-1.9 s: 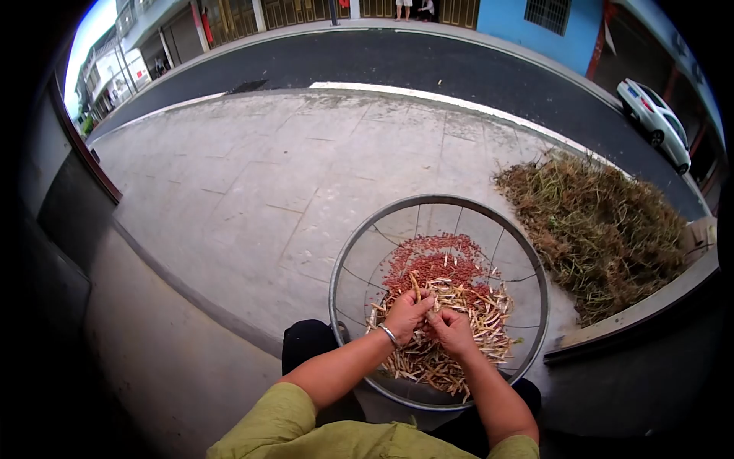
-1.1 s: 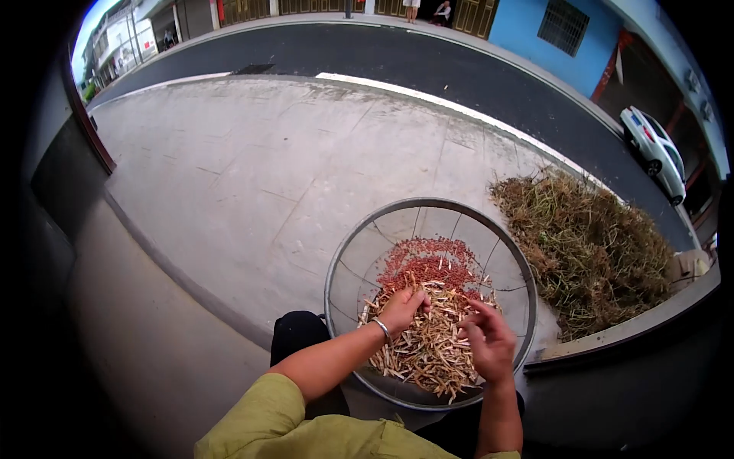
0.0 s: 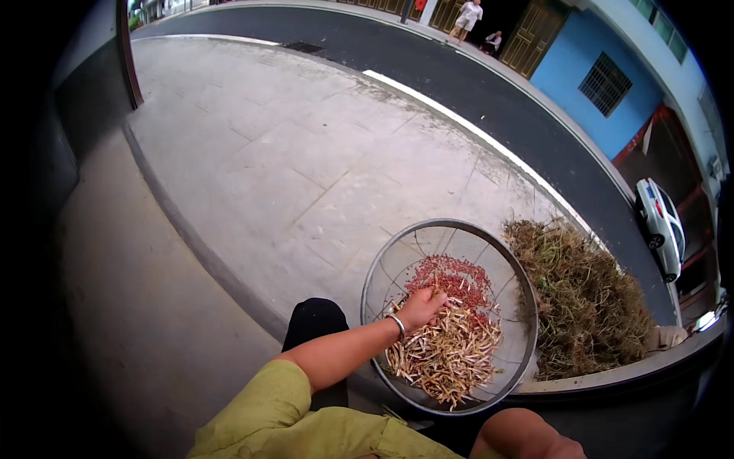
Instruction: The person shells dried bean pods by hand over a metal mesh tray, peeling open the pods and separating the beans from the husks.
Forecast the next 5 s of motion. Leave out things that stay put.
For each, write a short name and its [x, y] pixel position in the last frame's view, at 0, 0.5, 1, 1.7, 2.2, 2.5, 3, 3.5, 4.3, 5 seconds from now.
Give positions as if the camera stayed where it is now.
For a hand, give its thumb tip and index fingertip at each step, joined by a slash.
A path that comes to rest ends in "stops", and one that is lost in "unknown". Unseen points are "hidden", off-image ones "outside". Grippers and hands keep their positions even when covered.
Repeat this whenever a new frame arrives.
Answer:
bunch of dried bean husks: [435, 291] [443, 301] [443, 301] [438, 292] [436, 285] [437, 285] [439, 290] [445, 302] stops
few dried bean pods: hidden hidden hidden hidden hidden hidden hidden [454, 333] [467, 318] [461, 323]
left hand: [446, 295]/[446, 305] [451, 305]/[448, 314] [451, 305]/[446, 314] [450, 297]/[449, 301] [448, 290]/[448, 297] [450, 289]/[451, 297] [449, 292]/[452, 301] [453, 306]/[457, 316] [452, 310]/[458, 312] [460, 311]/[456, 313]
right hand: outside [491, 433]/[411, 455] [441, 458]/outside [440, 388]/[436, 380] [444, 371]/[444, 361] [465, 362]/[476, 339] [432, 364]/[432, 352] [451, 340]/[455, 336] [472, 318]/[465, 316] [463, 321]/[458, 322]

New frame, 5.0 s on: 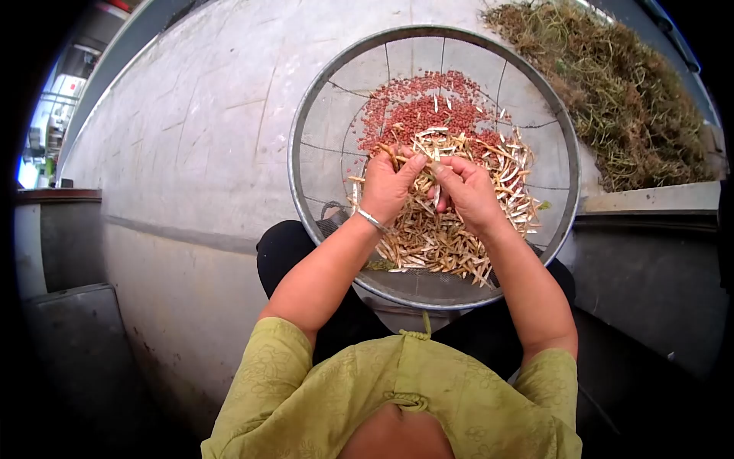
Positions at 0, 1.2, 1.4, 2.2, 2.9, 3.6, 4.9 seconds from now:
bunch of dried bean husks: [392, 157] [373, 146] [360, 139] [402, 161] [399, 161] [420, 172] [416, 170]
few dried bean pods: [434, 172] [460, 172] [463, 158] [450, 170] [446, 170] [446, 176] hidden
left hand: [421, 156]/[419, 159] [398, 141]/[402, 149] [386, 138]/[391, 138] [431, 162]/[426, 172] [424, 166]/[423, 168] [448, 179]/[438, 173] [430, 169]/[444, 180]
right hand: [434, 168]/[430, 172] [439, 178]/[445, 177] [445, 173]/[450, 172] [432, 180]/[440, 176] [436, 180]/[440, 175] [430, 177]/[425, 168] [450, 193]/[443, 152]

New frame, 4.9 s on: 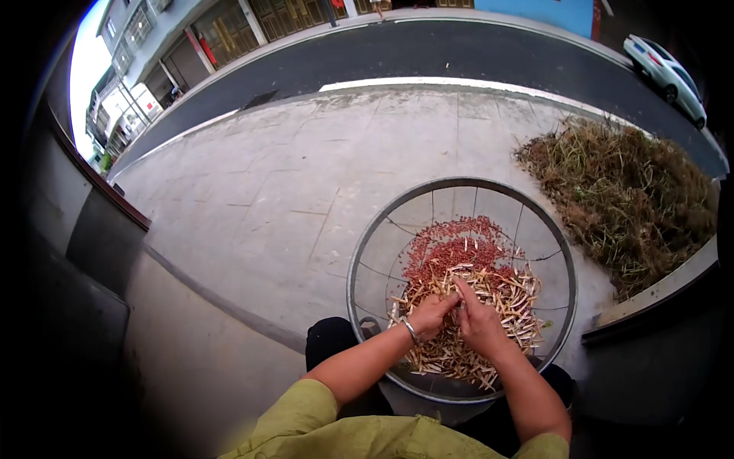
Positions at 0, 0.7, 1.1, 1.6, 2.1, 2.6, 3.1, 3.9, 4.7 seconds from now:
bunch of dried bean husks: [443, 294] [407, 269] [400, 269] [449, 296] [443, 291] [448, 291] [458, 294] [428, 276] [432, 280]
few dried bean pods: hidden hidden [458, 312] [469, 303] [466, 303] [469, 300] [473, 307] hidden hidden
few dried bean pods: hidden hidden hidden hidden hidden hidden hidden [530, 275] [478, 286]
left hand: [453, 294]/[463, 302] [425, 263]/[432, 265] [420, 266]/[428, 268] [462, 303]/[460, 300] [458, 294]/[453, 307] [461, 300]/[465, 303] [467, 304]/[463, 301] [442, 277]/[443, 288] [448, 282]/[457, 286]
right hand: [464, 310]/[462, 280] [484, 368]/[482, 338] [458, 317]/[453, 306] [462, 312]/[459, 304] [466, 304]/[461, 299] [472, 299]/[468, 292] [468, 310]/[464, 299] [530, 281]/[533, 269] [477, 284]/[475, 283]

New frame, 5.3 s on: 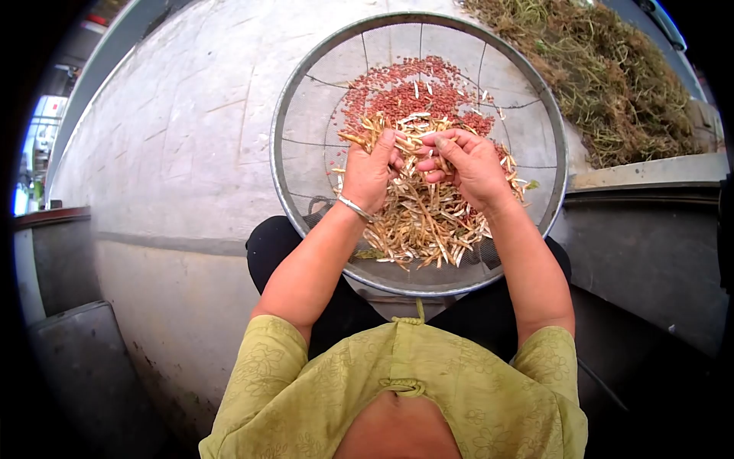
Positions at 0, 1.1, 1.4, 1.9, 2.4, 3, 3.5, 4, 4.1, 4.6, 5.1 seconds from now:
bunch of dried bean husks: [369, 134] [398, 146] [358, 134] [339, 132] [355, 138] [385, 138] [399, 155] [396, 149] [396, 148] [409, 159] [388, 148]
few dried bean pods: hidden hidden hidden [408, 202] [464, 137] [445, 149] [436, 157] [443, 151] [446, 150] [430, 156] hidden
left hand: [389, 130]/[400, 140] [410, 142]/[428, 155] [375, 130]/[386, 143] [357, 124]/[369, 129] [377, 134]/[384, 140] [407, 147]/[415, 146] [426, 164]/[426, 159] [420, 158]/[418, 154] [418, 158]/[418, 154] [432, 172]/[433, 164] [414, 154]/[413, 159]
right hand: [441, 137]/[428, 141] [418, 180]/[415, 124] [414, 174]/[419, 132] [430, 207]/[421, 202] [464, 141]/[456, 138] [446, 153]/[445, 157] [441, 158]/[443, 158] [446, 158]/[441, 148] [444, 157]/[438, 146] [433, 156]/[433, 158] [445, 160]/[439, 140]

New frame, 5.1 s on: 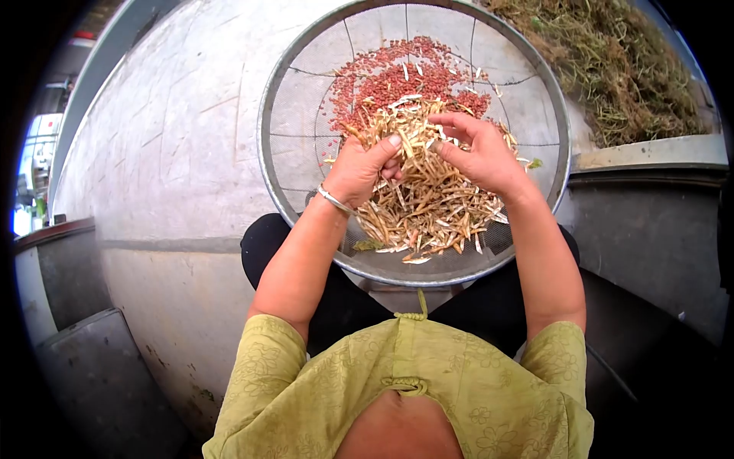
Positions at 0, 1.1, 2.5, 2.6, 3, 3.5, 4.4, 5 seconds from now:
bunch of dried bean husks: [373, 134] [387, 143] [350, 120] [343, 118] [344, 121] [392, 134] [382, 132] [342, 121]
left hand: [401, 139]/[401, 144] [420, 150]/[415, 150] [369, 114]/[379, 124] [364, 113]/[376, 120] [367, 117]/[378, 121] [416, 134]/[415, 138] [402, 132]/[400, 131] [364, 115]/[370, 130]
right hand: [436, 143]/[429, 122] [424, 133]/[430, 148] [439, 150]/[436, 149] [437, 163]/[437, 161] [428, 164]/[433, 163] [426, 134]/[416, 139] [415, 164]/[418, 160] [419, 180]/[417, 173]

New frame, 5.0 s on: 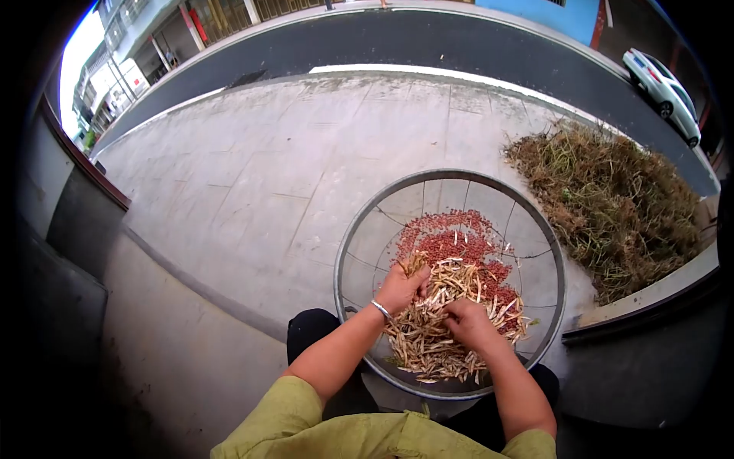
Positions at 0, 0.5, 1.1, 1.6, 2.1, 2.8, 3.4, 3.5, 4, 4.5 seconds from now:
bunch of dried bean husks: [412, 265] [425, 270] [435, 276] [439, 293] [440, 285] [457, 289] [568, 338] [587, 368] [534, 428] hidden
dried bean pod: [444, 314] [473, 276] [452, 290] [451, 291] hidden hidden hidden hidden hidden hidden
left hand: [428, 266]/[427, 277] [442, 275]/[444, 274] [450, 282]/[449, 282] [456, 310]/[453, 308] [450, 296]/[448, 300] [461, 326]/[449, 269] [573, 378]/[582, 323] [585, 407]/[603, 350] [522, 373]/[539, 321] [514, 281]/[585, 238]
right hand: [448, 319]/[447, 314] [475, 275]/[471, 277] [452, 290]/[445, 285] [454, 294]/[455, 290] [474, 280]/[462, 272] [460, 282]/[452, 289] [575, 314]/[563, 314] [599, 339]/[594, 335] [550, 429]/[543, 423] [505, 436]/[484, 439]

